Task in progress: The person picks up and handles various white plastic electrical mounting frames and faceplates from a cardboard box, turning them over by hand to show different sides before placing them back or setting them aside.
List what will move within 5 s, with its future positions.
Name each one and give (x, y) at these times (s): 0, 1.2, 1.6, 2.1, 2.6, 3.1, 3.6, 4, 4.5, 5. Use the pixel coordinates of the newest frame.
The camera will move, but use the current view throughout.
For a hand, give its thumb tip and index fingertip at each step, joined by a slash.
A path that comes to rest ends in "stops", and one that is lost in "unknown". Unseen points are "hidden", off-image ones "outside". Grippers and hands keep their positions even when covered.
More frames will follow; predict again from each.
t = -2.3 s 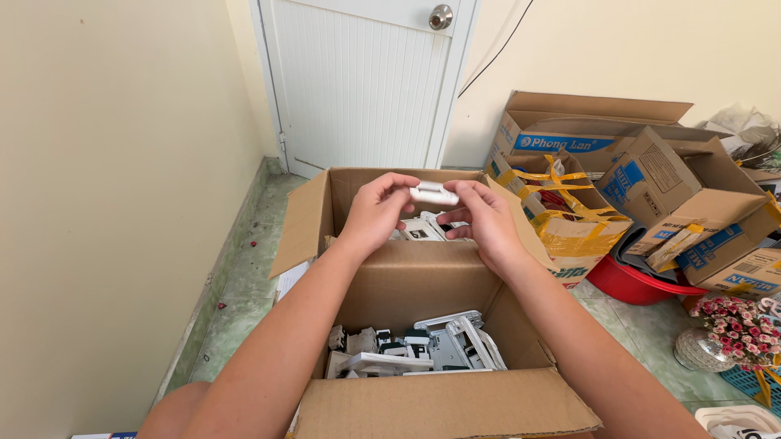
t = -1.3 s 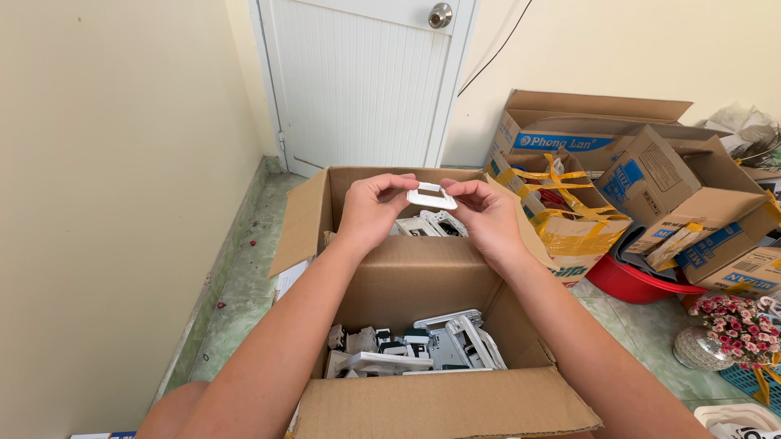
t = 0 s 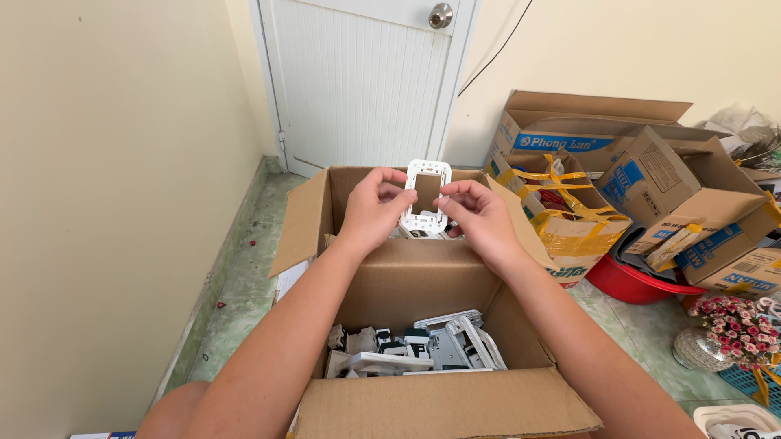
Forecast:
white single-opening faceplate in clear wrap: (393, 362) (393, 362) (393, 362) (393, 362) (393, 362) (395, 365) (380, 343) (408, 230) (419, 184) (428, 188)
left hand: (412, 195)/(407, 185) (414, 196)/(415, 180) (422, 205)/(422, 192) (405, 181)/(404, 207) (410, 182)/(404, 211) (413, 186)/(408, 213) (413, 190)/(413, 213) (409, 197)/(410, 208) (416, 202)/(420, 182) (418, 197)/(415, 179)
right hand: (440, 203)/(440, 191) (432, 211)/(445, 183) (430, 213)/(443, 187) (453, 198)/(446, 193) (402, 362)/(381, 327) (441, 378)/(424, 371) (415, 336)/(419, 334) (451, 228)/(437, 234) (435, 198)/(430, 195) (441, 199)/(441, 186)

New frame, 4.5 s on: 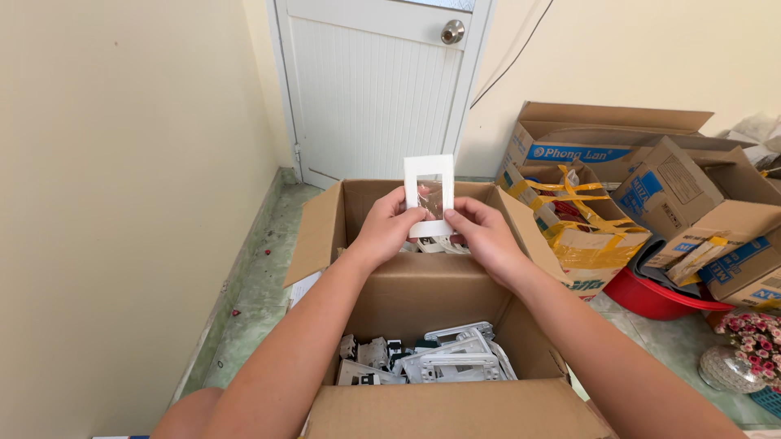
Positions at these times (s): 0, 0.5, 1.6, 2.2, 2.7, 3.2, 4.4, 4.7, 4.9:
white single-opening faceplate in clear wrap: (430, 196) (438, 200) (450, 207) (438, 195) (443, 200) (440, 203) (443, 203) (442, 206) (443, 222)
left hand: (426, 213)/(430, 194) (428, 209)/(425, 191) (429, 216)/(432, 200) (423, 202)/(420, 194) (417, 184)/(425, 203) (424, 211)/(421, 195) (423, 213)/(423, 194) (424, 216)/(428, 197) (435, 226)/(443, 204)
right hand: (445, 210)/(440, 207) (451, 211)/(450, 198) (456, 212)/(460, 198) (461, 216)/(457, 191) (460, 208)/(457, 197) (457, 212)/(459, 198) (462, 210)/(464, 191) (452, 217)/(456, 195) (434, 238)/(441, 218)

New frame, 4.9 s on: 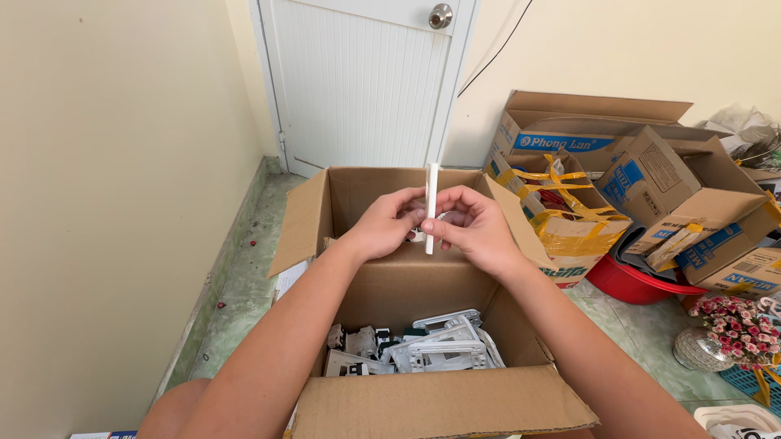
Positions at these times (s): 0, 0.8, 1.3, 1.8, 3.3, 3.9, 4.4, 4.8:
white single-opening faceplate in clear wrap: (432, 209) (438, 184) (430, 192) (439, 191) (432, 189) (431, 194) (448, 200) (432, 191)
left hand: (424, 213)/(432, 191) (416, 193)/(420, 185) (417, 198)/(405, 174) (418, 200)/(419, 189) (404, 173)/(413, 191) (421, 198)/(415, 180) (446, 227)/(444, 186) (421, 201)/(416, 181)
right hand: (423, 225)/(430, 205) (466, 187)/(450, 185) (446, 204)/(452, 184) (445, 201)/(452, 189) (448, 201)/(444, 188) (441, 211)/(445, 196) (440, 220)/(439, 201) (446, 207)/(457, 187)

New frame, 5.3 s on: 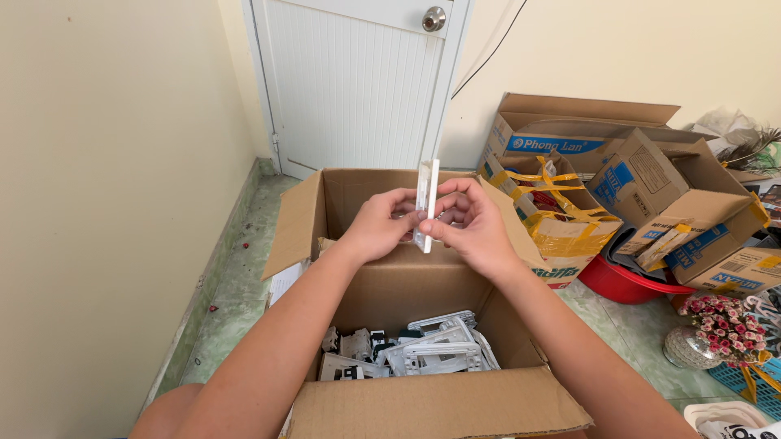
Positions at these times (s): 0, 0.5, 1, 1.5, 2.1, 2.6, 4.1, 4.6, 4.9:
white single-opening faceplate in clear wrap: (427, 205) (424, 194) (436, 185) (430, 189) (431, 200) (426, 187) (447, 204) (432, 191) (431, 213)
left hand: (427, 215)/(425, 196) (410, 195)/(413, 189) (412, 193)/(412, 188) (415, 197)/(406, 172) (412, 207)/(418, 196) (413, 192)/(411, 185) (447, 231)/(446, 195) (417, 197)/(412, 179) (433, 213)/(442, 195)
right hand: (420, 227)/(440, 191) (431, 208)/(440, 191) (455, 195)/(444, 190) (441, 204)/(452, 185) (439, 206)/(444, 189) (450, 209)/(446, 182) (442, 211)/(441, 195) (449, 196)/(447, 186) (419, 228)/(430, 207)

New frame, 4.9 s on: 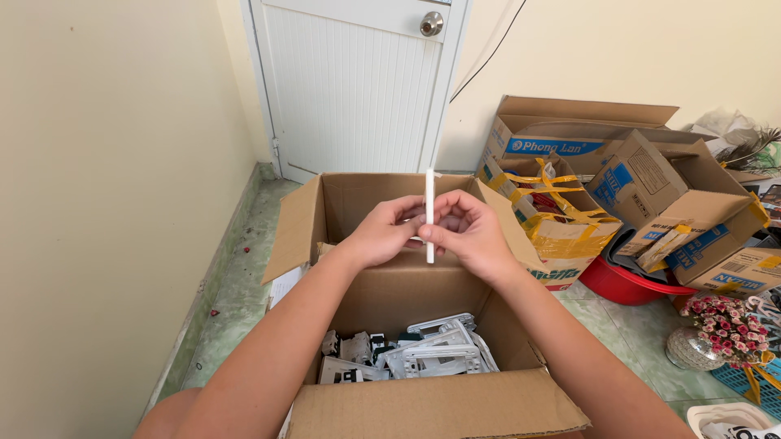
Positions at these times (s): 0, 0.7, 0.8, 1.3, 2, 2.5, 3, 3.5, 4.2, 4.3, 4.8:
white single-opening faceplate in clear wrap: (430, 216) (439, 192) (433, 200) (432, 194) (431, 192) (433, 200) (430, 196) (447, 204) (429, 194) (428, 202) (437, 209)
left hand: (431, 216)/(440, 198) (420, 205)/(418, 191) (406, 206)/(420, 186) (413, 204)/(410, 183) (411, 202)/(403, 181) (401, 180)/(415, 194) (410, 194)/(405, 180) (443, 229)/(444, 198) (413, 200)/(414, 186) (419, 208)/(421, 194) (414, 188)/(400, 181)
right hand: (418, 231)/(428, 211) (459, 192)/(446, 192) (461, 190)/(449, 189) (442, 209)/(455, 188) (445, 203)/(456, 187) (463, 188)/(442, 195) (443, 207)/(446, 190) (433, 223)/(437, 202) (436, 210)/(454, 183) (423, 223)/(443, 188) (449, 210)/(447, 202)

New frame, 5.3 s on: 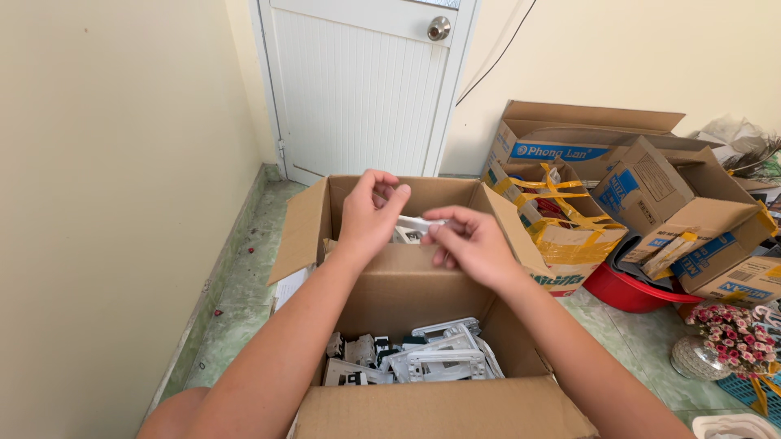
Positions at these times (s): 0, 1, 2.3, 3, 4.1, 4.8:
white two-opening faceplate: hidden hidden (412, 355) (442, 192) (432, 213) (430, 204)
left hand: (406, 188)/(396, 186) (413, 212)/(413, 212) (416, 219)/(415, 219) (414, 208)/(416, 202) (406, 215)/(418, 205) (409, 190)/(415, 196)
right hand: (433, 229)/(424, 215) (420, 338)/(433, 332) (432, 358)/(411, 350) (454, 201)/(465, 185) (438, 217)/(441, 203) (454, 221)/(444, 196)

